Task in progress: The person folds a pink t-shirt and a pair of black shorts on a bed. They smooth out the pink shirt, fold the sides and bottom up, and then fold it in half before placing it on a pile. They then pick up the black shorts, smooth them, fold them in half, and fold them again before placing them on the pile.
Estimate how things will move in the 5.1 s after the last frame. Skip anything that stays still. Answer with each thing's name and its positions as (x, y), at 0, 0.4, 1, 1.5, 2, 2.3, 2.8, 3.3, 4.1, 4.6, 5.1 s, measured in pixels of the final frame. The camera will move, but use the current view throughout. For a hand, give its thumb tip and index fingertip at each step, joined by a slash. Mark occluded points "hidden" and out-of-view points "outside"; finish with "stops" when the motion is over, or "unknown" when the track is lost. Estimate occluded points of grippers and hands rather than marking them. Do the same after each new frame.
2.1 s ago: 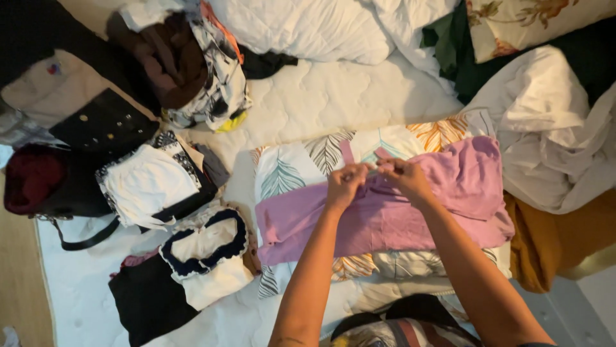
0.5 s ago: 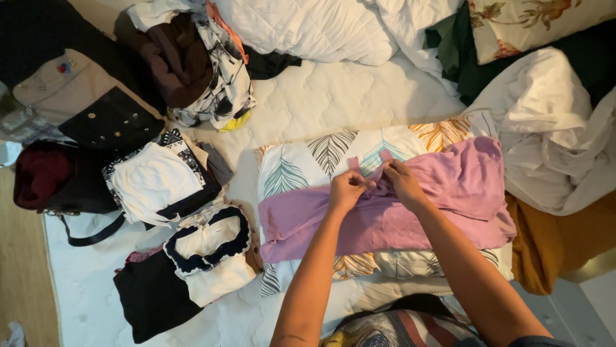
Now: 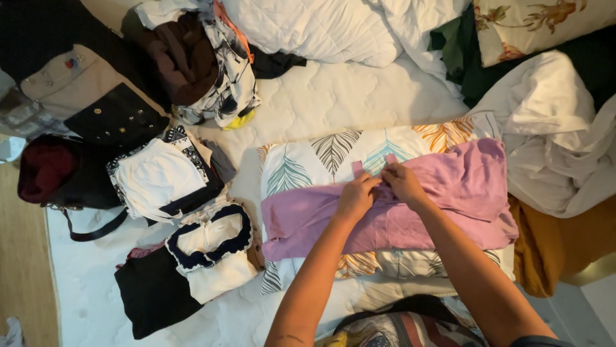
pink shirt: (390, 209) (393, 211) (390, 215) (389, 215) (390, 211) (391, 211) (396, 214) (390, 220) (386, 217) (382, 218) (419, 209)
left hand: (373, 191)/(377, 181) (374, 190)/(375, 189) (372, 195)/(375, 194) (351, 173)/(349, 173) (312, 195)/(307, 182) (273, 207)/(268, 200) (272, 213)/(267, 227) (265, 224)/(261, 227) (283, 238)/(279, 230) (274, 237)/(265, 211) (353, 229)/(338, 192)
right hand: (384, 173)/(383, 174) (380, 179)/(379, 178) (385, 195)/(393, 190) (401, 210)/(400, 203) (425, 186)/(422, 182) (440, 166)/(441, 158) (431, 197)/(437, 181) (313, 257)/(304, 246) (297, 257)/(300, 232) (334, 243)/(340, 219) (368, 216)/(361, 209)

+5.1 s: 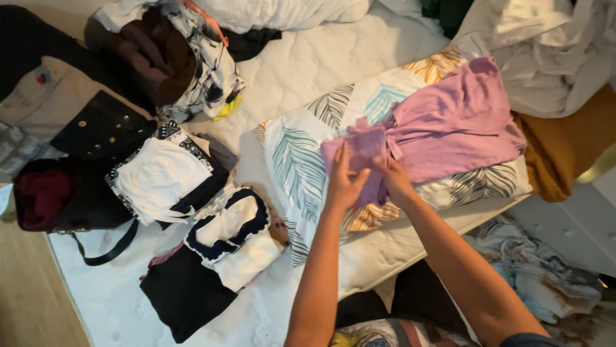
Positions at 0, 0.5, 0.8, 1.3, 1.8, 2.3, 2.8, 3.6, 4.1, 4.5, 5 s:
pink shirt: (428, 137) (432, 135) (437, 134) (417, 148) (408, 144) (426, 149) (426, 138) (419, 132) (410, 134) (411, 142) (406, 146)
left hand: (369, 172)/(345, 140) (350, 176)/(331, 167) (352, 178)/(349, 172) (317, 195)/(315, 178) (325, 171)/(303, 164) (445, 83)/(443, 80) (468, 60)/(464, 59) (393, 101)/(387, 92) (389, 95)/(379, 84) (305, 180)/(291, 186) (320, 189)/(312, 195)
right hand: (378, 161)/(369, 158) (394, 158)/(401, 134) (382, 166)/(388, 141) (356, 172)/(360, 147) (403, 117)/(400, 111) (490, 95)/(497, 87) (485, 90)/(486, 94) (482, 73)/(489, 75) (477, 73)/(487, 60) (373, 164)/(374, 148) (357, 161)/(363, 147)

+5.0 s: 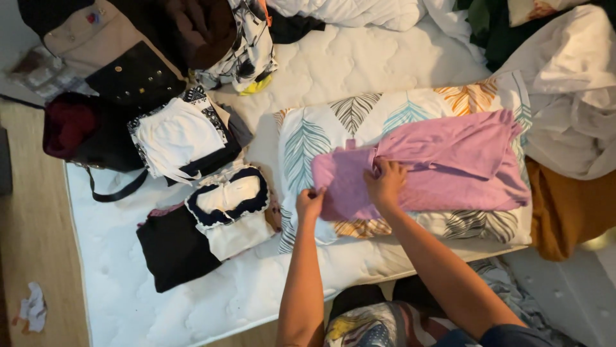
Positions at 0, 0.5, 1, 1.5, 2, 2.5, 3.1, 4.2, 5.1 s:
pink shirt: (419, 169) (420, 171) (426, 169) (440, 170) (438, 170) (441, 173) (456, 166) (475, 164) (439, 141)
left hand: (324, 189)/(315, 193) (328, 192)/(326, 188) (335, 180)/(335, 182) (341, 181)/(337, 177) (342, 184)/(327, 165) (348, 192)/(348, 178) (393, 172)/(388, 140) (454, 165)/(419, 152) (448, 195)/(469, 173)
right hand: (366, 172)/(375, 160) (368, 169)/(375, 164) (374, 167)/(378, 157) (406, 157)/(409, 142) (409, 167)/(421, 149) (412, 192)/(426, 171) (418, 162)/(408, 155) (537, 162)/(540, 152) (488, 147)/(460, 147)

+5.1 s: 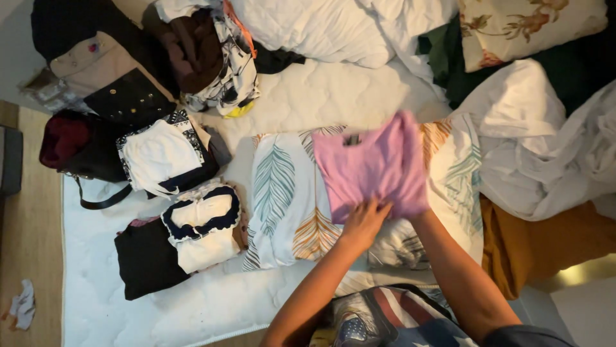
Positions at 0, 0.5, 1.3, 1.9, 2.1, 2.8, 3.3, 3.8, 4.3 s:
pink shirt: (371, 172) (366, 180) (359, 180) (299, 206) (266, 223) (178, 218) (205, 235) (200, 236) (212, 232)
left hand: (375, 221)/(392, 201) (329, 190)/(312, 182) (340, 204)/(331, 176) (275, 230)/(267, 202) (243, 244)/(235, 216) (161, 246)/(144, 222) (190, 264)/(176, 241) (208, 245)/(198, 224) (219, 243)/(210, 222)
right hand: (412, 179)/(392, 177) (411, 173)/(404, 174) (385, 196)/(392, 164) (317, 226)/(315, 195) (283, 237)/(281, 207) (201, 231)/(195, 202) (225, 250)/(231, 219) (204, 259)/(199, 228) (219, 253)/(209, 225)

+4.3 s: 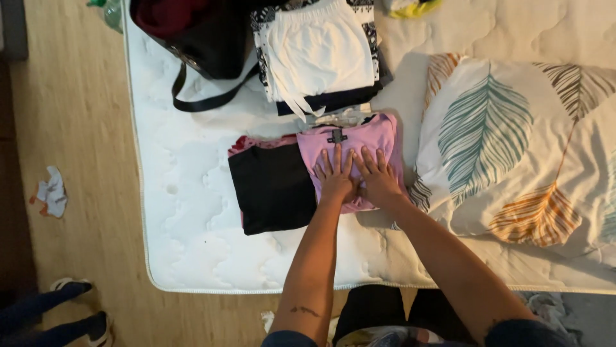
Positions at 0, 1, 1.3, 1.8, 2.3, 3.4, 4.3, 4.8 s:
pink shirt: (351, 164) (362, 142) stops
black shorts: outside outside outside outside outside (488, 57) (576, 118) outside
left hand: (358, 179)/(351, 151) (413, 102)/(410, 80) (454, 32)/(451, 0) outside outside (476, 74)/(485, 70) (560, 129)/(560, 100) outside
right hand: (359, 193)/(355, 156) (444, 99)/(452, 71) (472, 37)/(485, 3) outside outside (496, 88)/(508, 94) outside outside

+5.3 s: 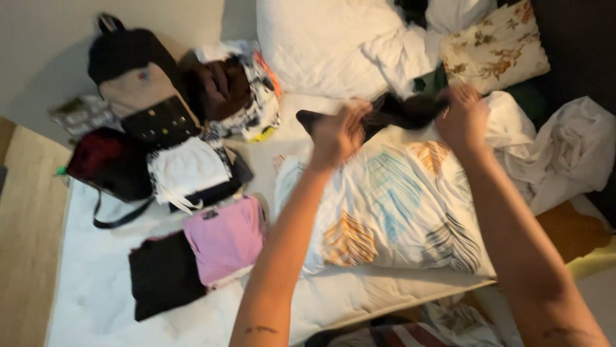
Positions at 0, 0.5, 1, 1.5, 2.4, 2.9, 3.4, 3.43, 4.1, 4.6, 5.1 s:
black shorts: (390, 114) (370, 172) (359, 172) (361, 151) (365, 188) (367, 201) (362, 197) (362, 196) (354, 198) (354, 194) (359, 197)
left hand: (362, 125)/(363, 109) (379, 241)/(379, 218) (377, 191)/(365, 176) (331, 144)/(349, 140) (342, 230)/(342, 228) (342, 266)/(340, 263) (309, 228)/(298, 227) (304, 227)/(292, 228) (309, 227)/(312, 237) (315, 222)/(313, 226) (350, 258)/(342, 251)
right hand: (445, 111)/(443, 103) (410, 211)/(400, 188) (360, 174)/(363, 165) (363, 177)/(354, 181) (429, 195)/(426, 193) (452, 208)/(460, 204) (436, 191)/(445, 190) (437, 192)/(446, 191) (393, 161)/(404, 162) (381, 172)/(388, 157) (404, 197)/(411, 180)

